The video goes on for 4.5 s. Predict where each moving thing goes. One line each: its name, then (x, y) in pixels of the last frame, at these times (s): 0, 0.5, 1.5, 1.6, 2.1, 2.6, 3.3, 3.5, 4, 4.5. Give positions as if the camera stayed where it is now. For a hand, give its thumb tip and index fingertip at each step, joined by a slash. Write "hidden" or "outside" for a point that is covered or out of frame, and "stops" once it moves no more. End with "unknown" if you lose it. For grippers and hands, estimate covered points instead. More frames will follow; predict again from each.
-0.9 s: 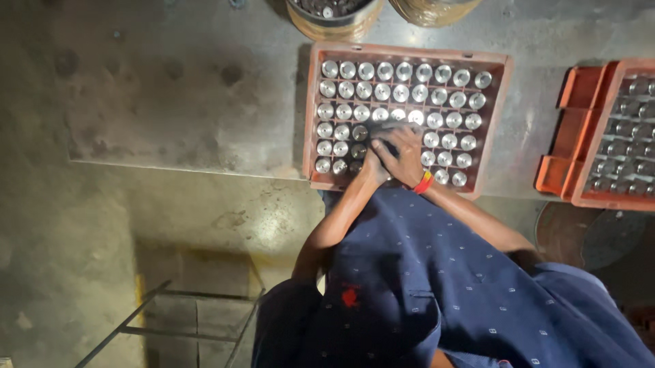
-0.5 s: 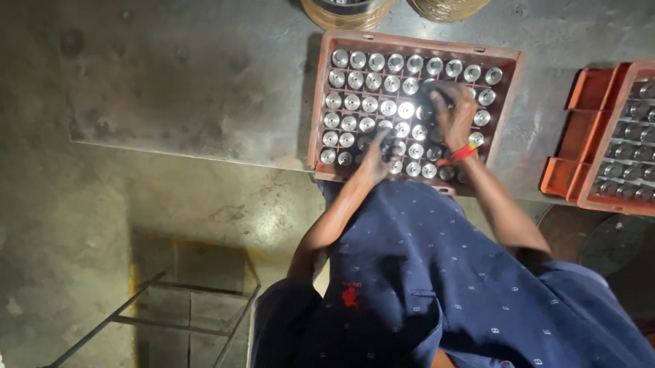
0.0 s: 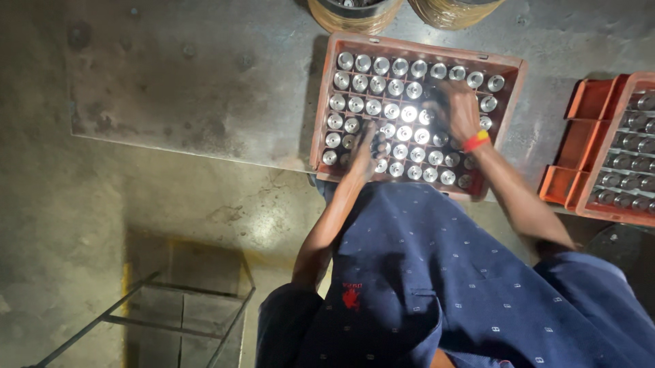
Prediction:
handful of small dark metal parts: (377, 146) (372, 156) (360, 154) (361, 153) (367, 149) (357, 146) (354, 145) (350, 145) (352, 139) (343, 147)
left hand: (374, 120)/(384, 122) (375, 132)/(380, 137) (357, 130)/(364, 133) (357, 131)/(363, 133) (366, 127)/(374, 119) (351, 121)/(362, 128) (352, 123)/(357, 124) (340, 122)/(348, 126) (350, 123)/(355, 121) (332, 120)/(341, 125)
right hand: (427, 99)/(427, 87) (415, 113)/(419, 102) (429, 90)/(433, 84) (421, 93)/(425, 87) (395, 110)/(401, 96) (404, 87)/(400, 79) (378, 107)/(378, 96) (390, 81)/(380, 75) (360, 121)/(361, 112) (370, 87)/(364, 80)

